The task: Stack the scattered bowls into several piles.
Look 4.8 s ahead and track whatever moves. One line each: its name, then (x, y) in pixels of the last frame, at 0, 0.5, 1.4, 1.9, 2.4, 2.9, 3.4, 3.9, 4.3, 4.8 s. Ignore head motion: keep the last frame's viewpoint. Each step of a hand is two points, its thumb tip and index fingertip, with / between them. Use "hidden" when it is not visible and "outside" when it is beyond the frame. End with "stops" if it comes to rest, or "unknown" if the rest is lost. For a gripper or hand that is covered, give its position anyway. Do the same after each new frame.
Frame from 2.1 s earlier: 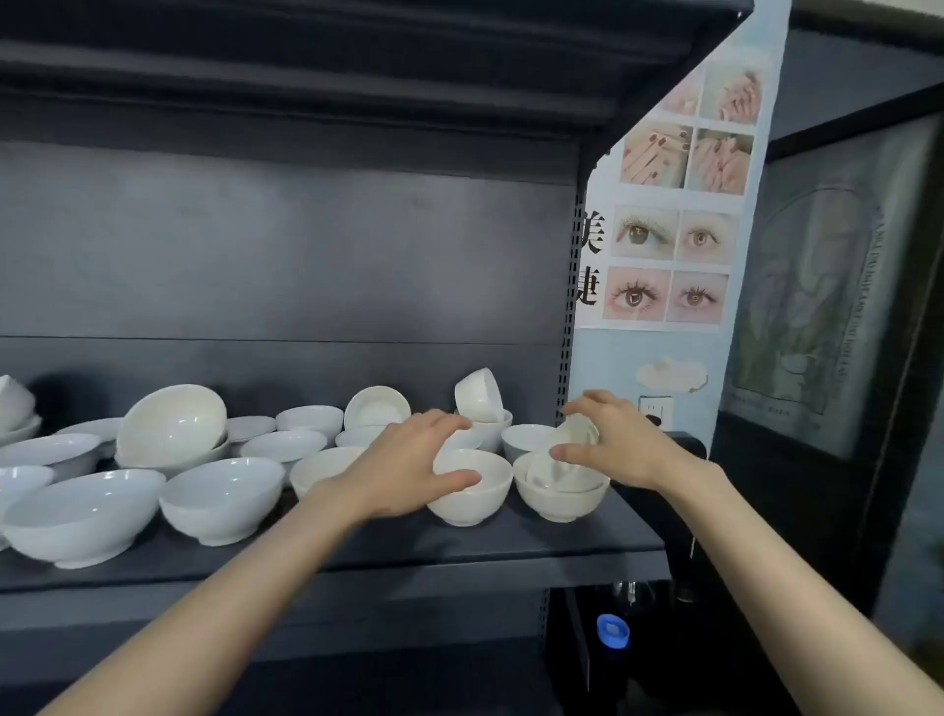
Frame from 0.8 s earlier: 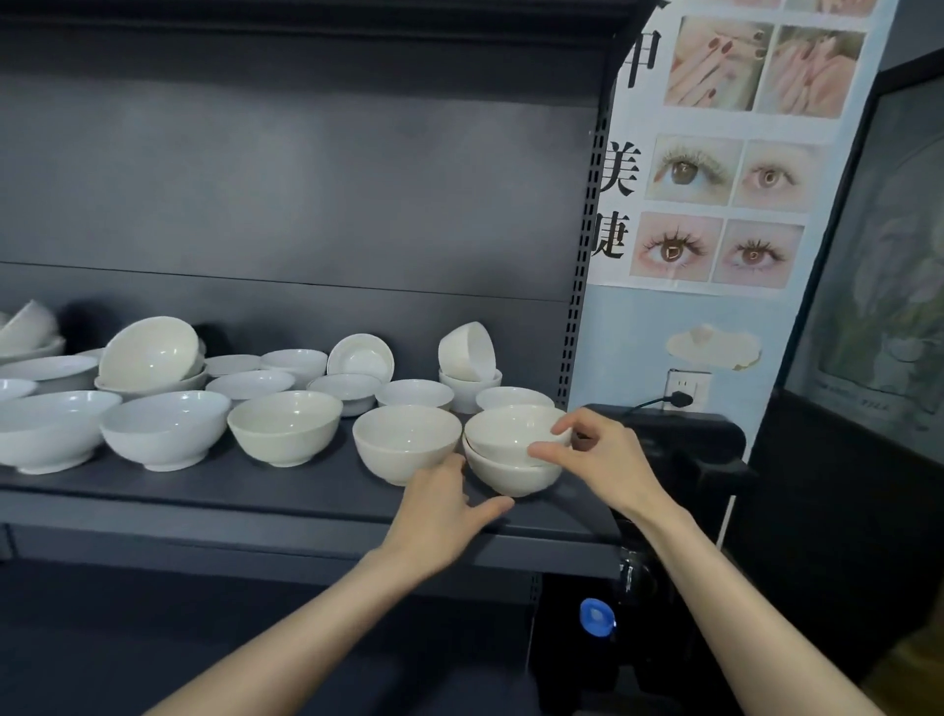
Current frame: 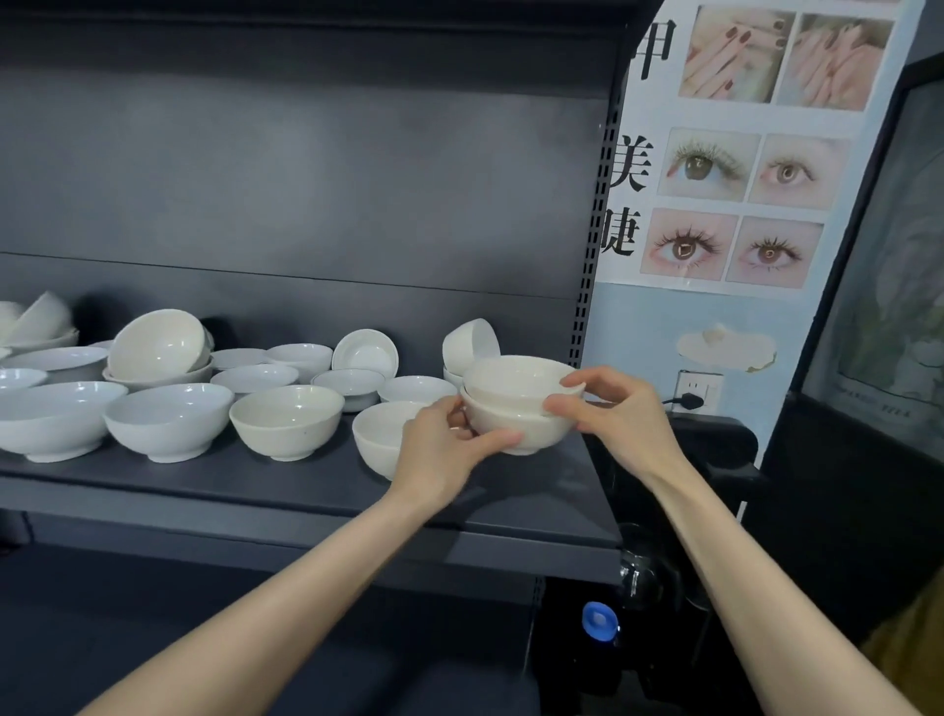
cream ceramic bowl: (521, 384) (403, 376) (412, 394) (413, 393) (413, 395) (328, 326) (287, 343) (302, 347) (299, 352) (335, 362)
cream ceramic bowl: (519, 424) (407, 415) (415, 428) (416, 427) (416, 428) (332, 362) (295, 378) (309, 384) (306, 388) (341, 397)
cream ceramic bowl: (383, 437) (383, 437) (383, 437) (403, 453) (404, 454) (321, 390) (273, 398) (286, 404) (284, 408) (320, 414)
left hand: (515, 435)/(488, 408) (398, 421)/(365, 413) (406, 436)/(392, 404) (405, 454)/(378, 409) (405, 467)/(390, 426) (322, 399)/(292, 357) (283, 407)/(262, 379) (295, 406)/(271, 385) (292, 409)/(270, 385) (328, 418)/(315, 386)
right hand: (543, 402)/(556, 388) (420, 394)/(436, 378) (425, 411)/(441, 394) (434, 419)/(455, 373) (433, 419)/(442, 385) (351, 350)/(363, 315) (304, 367)/(316, 332) (325, 370)/(334, 339) (321, 375)/(334, 342) (355, 381)/(370, 349)

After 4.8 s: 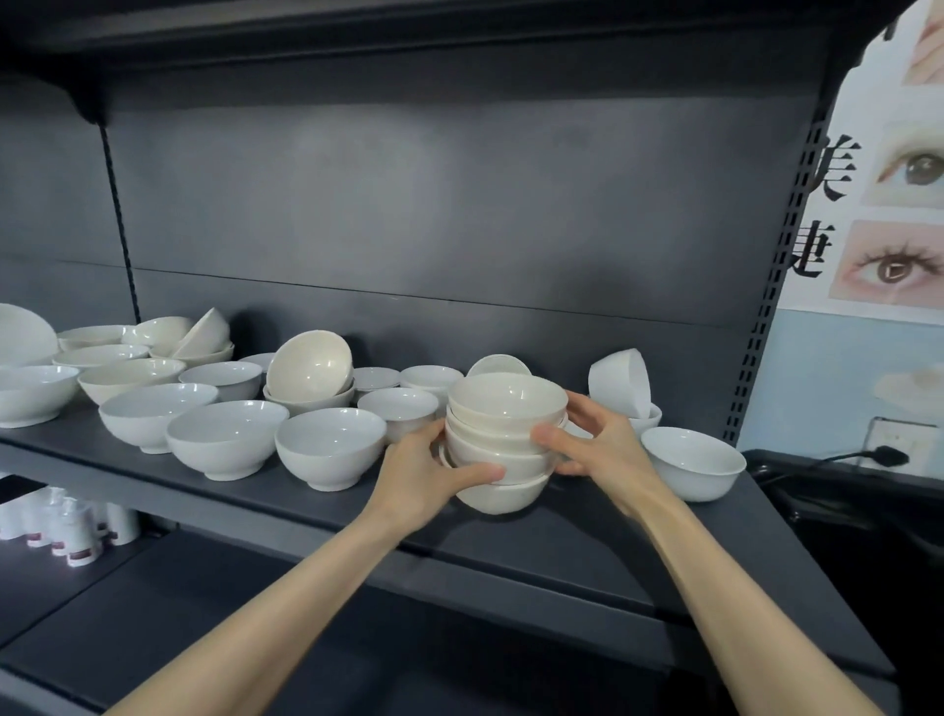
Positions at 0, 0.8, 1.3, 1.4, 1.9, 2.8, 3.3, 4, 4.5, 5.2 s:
cream ceramic bowl: (507, 403) (513, 411) (516, 410) (515, 410) (515, 411) (437, 315) (291, 286) (310, 311) (306, 320) (304, 321)
cream ceramic bowl: (503, 438) (511, 447) (512, 445) (511, 444) (511, 446) (437, 348) (285, 314) (304, 335) (299, 344) (300, 345)
cream ceramic bowl: (500, 465) (511, 471) (511, 471) (510, 470) (509, 470) (437, 376) (278, 333) (298, 352) (294, 361) (295, 361)
cream ceramic bowl: (497, 495) (497, 495) (497, 495) (497, 495) (510, 499) (433, 401) (246, 341) (266, 358) (266, 369) (273, 370)
cream ceramic bowl: (308, 368) (308, 368) (308, 368) (308, 368) (308, 368) (308, 368) (308, 368) (296, 390) stops
left hand: (503, 468)/(483, 428) (506, 470)/(483, 424) (510, 457)/(490, 409) (510, 457)/(490, 411) (512, 498)/(484, 418) (443, 417)/(411, 364) (273, 359)/(268, 320) (284, 371)/(294, 343) (289, 387)/(292, 353) (275, 387)/(290, 359)
right hand: (532, 427)/(540, 389) (538, 436)/(550, 397) (540, 440)/(550, 413) (538, 438)/(549, 410) (534, 445)/(548, 408) (460, 358)/(472, 313) (293, 322)/(323, 289) (310, 343)/(337, 316) (304, 350)/(330, 324) (304, 361)/(336, 322)

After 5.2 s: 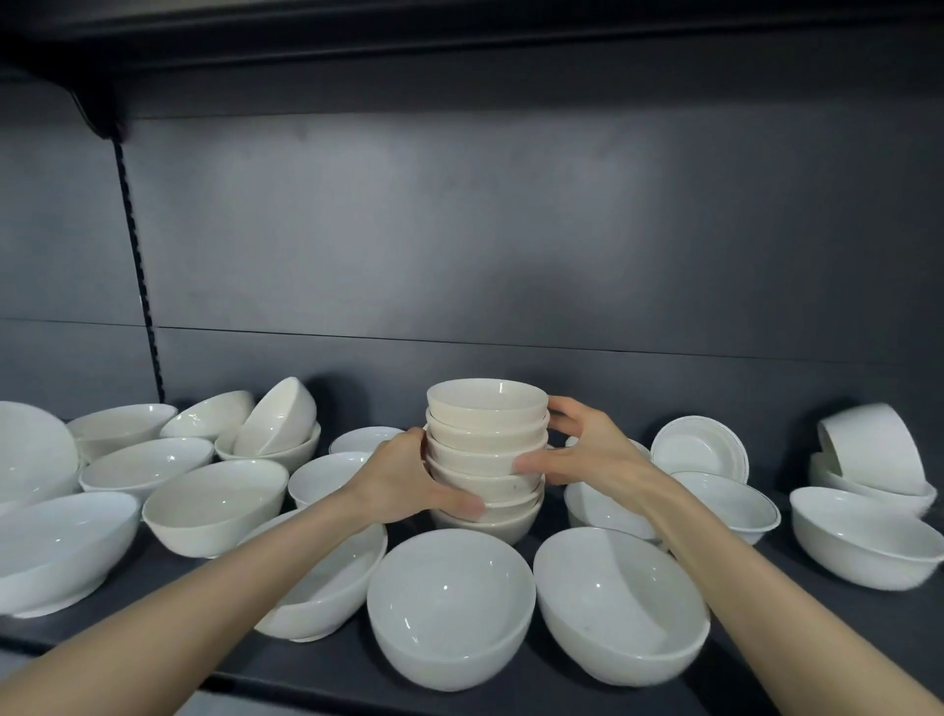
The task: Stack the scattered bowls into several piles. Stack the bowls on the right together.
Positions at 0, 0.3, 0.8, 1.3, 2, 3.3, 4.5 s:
cream ceramic bowl: (487, 438) (487, 436) (485, 436) (486, 436) (507, 436) stops
cream ceramic bowl: (485, 464) (485, 461) (484, 461) (485, 461) (507, 460) stops
small shallow white bowl: (726, 508) (726, 508) (726, 508) (726, 508) (726, 508) (726, 508) (734, 536)
left hand: (485, 512)/(457, 454) (485, 505)/(461, 459) (484, 501)/(457, 464) (473, 500)/(451, 474) (498, 471)/(481, 423) (808, 565)/(771, 500) (757, 552)/(743, 552)
right hand: (512, 465)/(522, 399) (515, 463)/(522, 402) (511, 464)/(521, 400) (514, 462)/(519, 402) (602, 443)/(602, 404) outside/(933, 529) (858, 570)/(825, 505)

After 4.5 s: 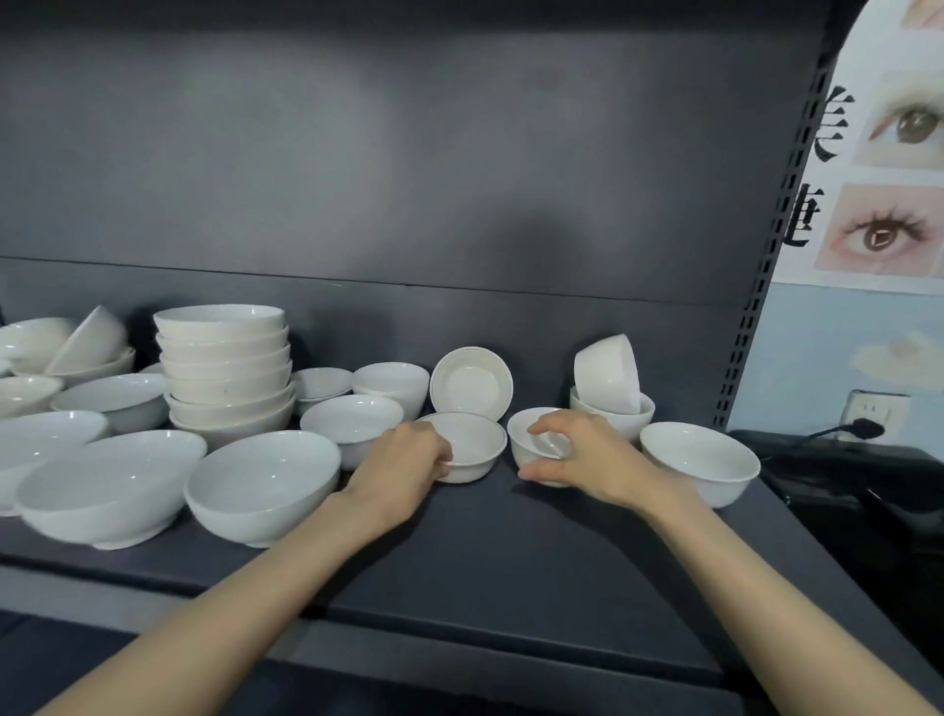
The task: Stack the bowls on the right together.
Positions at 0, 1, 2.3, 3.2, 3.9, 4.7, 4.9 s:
small shallow white bowl: (463, 447) (496, 496) (496, 495) (489, 517) (490, 522) (475, 516) (467, 506)
small shallow white bowl: (470, 384) (470, 384) (469, 382) (496, 470) (490, 474) (477, 468) (469, 460)
left hand: (440, 454)/(440, 455) (448, 429)/(457, 402) (432, 343)/(437, 348) (439, 448)/(443, 459) (497, 514)/(462, 452) (480, 515)/(442, 476) (464, 498)/(426, 471)
right hand: (514, 467)/(526, 418) (519, 532)/(530, 514) (517, 534)/(532, 488) (522, 535)/(526, 497) (520, 534)/(523, 497) (507, 521)/(505, 485) (496, 510)/(499, 478)

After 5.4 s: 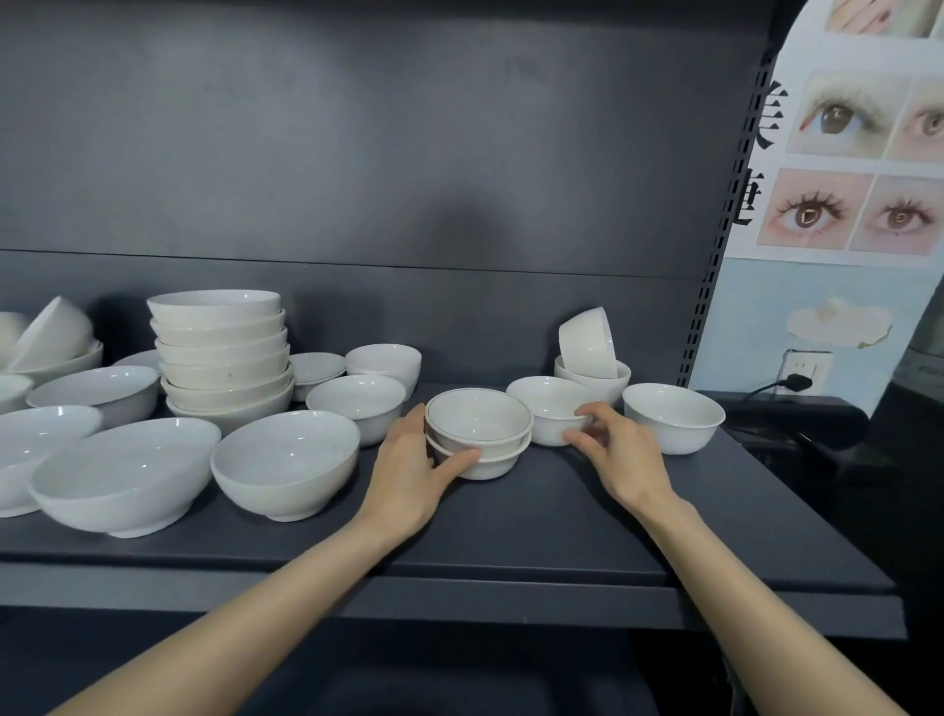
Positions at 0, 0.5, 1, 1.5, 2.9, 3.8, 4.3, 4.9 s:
small shallow white bowl: (479, 461) (477, 454) (477, 454) (477, 454) (477, 454) (480, 439) (485, 419) (484, 418)
small shallow white bowl: (478, 421) (478, 419) (478, 419) (478, 419) (478, 419) (480, 401) (484, 385) (486, 386)
small white flared bowl: (550, 407) (604, 363) (705, 377) (676, 395) (640, 419) stops
small white flared bowl: (674, 416) (674, 416) (674, 422) (686, 432) (641, 457) stops
left hand: (487, 446)/(450, 413) (553, 434)/(526, 381) (689, 451)/(631, 405) (703, 450)/(642, 406) (544, 486)/(522, 481) (472, 454)/(446, 430) (475, 431)/(456, 421) (363, 379)/(332, 357)
right hand: (566, 431)/(573, 416) (622, 381)/(626, 391) (735, 396)/(738, 396) (715, 412)/(713, 408) (625, 419)/(633, 362) (484, 419)/(517, 364) (486, 395)/(517, 369) (416, 373)/(432, 353)

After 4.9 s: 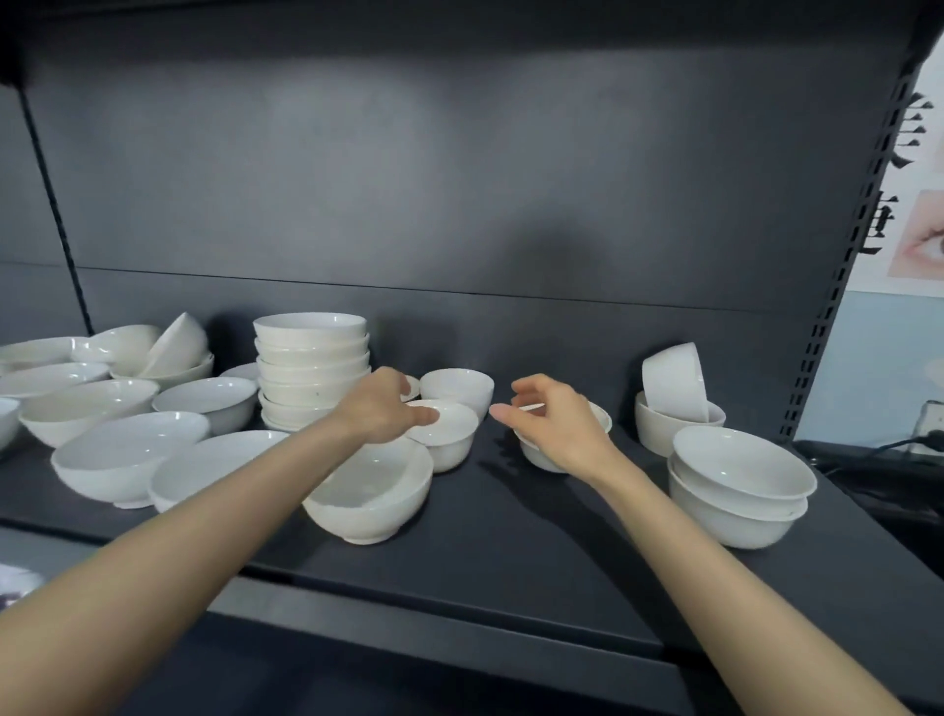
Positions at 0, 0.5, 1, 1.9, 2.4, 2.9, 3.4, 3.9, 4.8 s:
small white flared bowl: (742, 469) (742, 469) (742, 469) (742, 469) (742, 469) (744, 497) (745, 493) (782, 489) (804, 483)
small white flared bowl: (736, 517) (736, 517) (736, 517) (736, 517) (736, 517) (741, 527) (744, 527) (781, 521) (804, 518)
small white flared bowl: (444, 433) (431, 429) (459, 385) (767, 423) (760, 455) (757, 453) (757, 452) (793, 449) (798, 445)
left hand: (438, 407)/(409, 382) (428, 406)/(406, 393) (460, 409)/(434, 346) (745, 452)/(704, 406) (735, 482)/(695, 435) (737, 500)/(687, 431) (752, 523)/(683, 447) (789, 514)/(738, 455) (689, 476)/(652, 426)
right hand: (491, 404)/(507, 384) (452, 414)/(454, 429) (482, 405)/(497, 371) (818, 431)/(823, 390) (812, 477)/(807, 439) (805, 474)/(808, 429) (798, 489)/(807, 436) (829, 486)/(852, 438) (770, 428)/(760, 386)

